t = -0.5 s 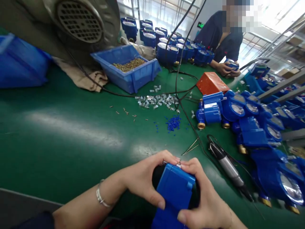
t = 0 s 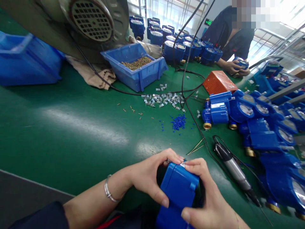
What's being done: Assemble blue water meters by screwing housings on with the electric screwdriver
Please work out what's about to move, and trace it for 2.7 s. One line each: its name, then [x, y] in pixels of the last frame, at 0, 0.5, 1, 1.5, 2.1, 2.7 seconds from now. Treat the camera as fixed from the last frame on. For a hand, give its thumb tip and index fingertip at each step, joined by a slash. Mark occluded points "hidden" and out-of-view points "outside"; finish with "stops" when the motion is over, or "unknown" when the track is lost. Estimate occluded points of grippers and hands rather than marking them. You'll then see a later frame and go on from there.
blue water meter: [178, 197] [188, 204] [195, 212] [193, 217] [197, 215] [199, 217]
left hand: [162, 222]/[181, 166] outside/[194, 159] outside/[199, 176] outside/[194, 179] outside/[193, 173] outside/[184, 167]
right hand: [186, 214]/[186, 172] [193, 226]/[193, 174] outside/[198, 180] outside/[197, 187] outside/[199, 187] [194, 208]/[207, 170]

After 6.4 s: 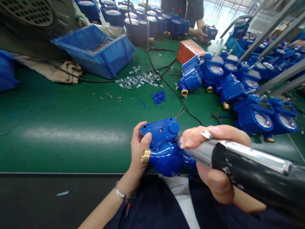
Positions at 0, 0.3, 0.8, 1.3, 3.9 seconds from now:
black and silver electric screwdriver: [243, 167] [242, 150] [240, 160] [238, 152] [231, 156]
right hand: [212, 173]/[214, 133] [218, 163]/[219, 125] [234, 186]/[230, 134] [227, 169]/[225, 129] [225, 176]/[222, 131]

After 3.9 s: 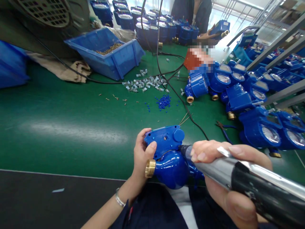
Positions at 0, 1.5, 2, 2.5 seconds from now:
black and silver electric screwdriver: [248, 180] [241, 169] [240, 180] [235, 163]
right hand: [251, 213]/[246, 157] [227, 185]/[226, 148] [229, 206]/[238, 156] [233, 183]/[232, 145]

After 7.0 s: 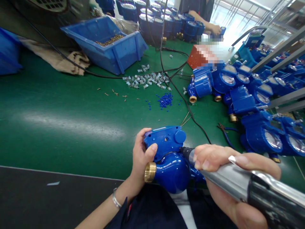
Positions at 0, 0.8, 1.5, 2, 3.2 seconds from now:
black and silver electric screwdriver: [253, 188] [252, 186] [253, 180] [255, 178] [253, 184]
right hand: [261, 209]/[245, 166] [266, 215]/[250, 165] [253, 206]/[242, 158] [251, 206]/[249, 158] [245, 209]/[247, 169]

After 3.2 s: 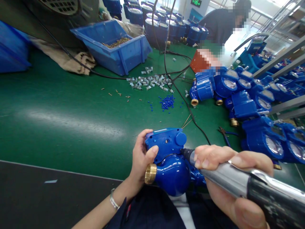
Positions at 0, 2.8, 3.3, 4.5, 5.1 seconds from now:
blue water meter: [171, 163] hidden [186, 159] hidden hidden
black and silver electric screwdriver: [253, 187] [214, 135] stops
right hand: [244, 211]/[247, 172] [201, 135]/[208, 124] [203, 163]/[202, 132] unknown

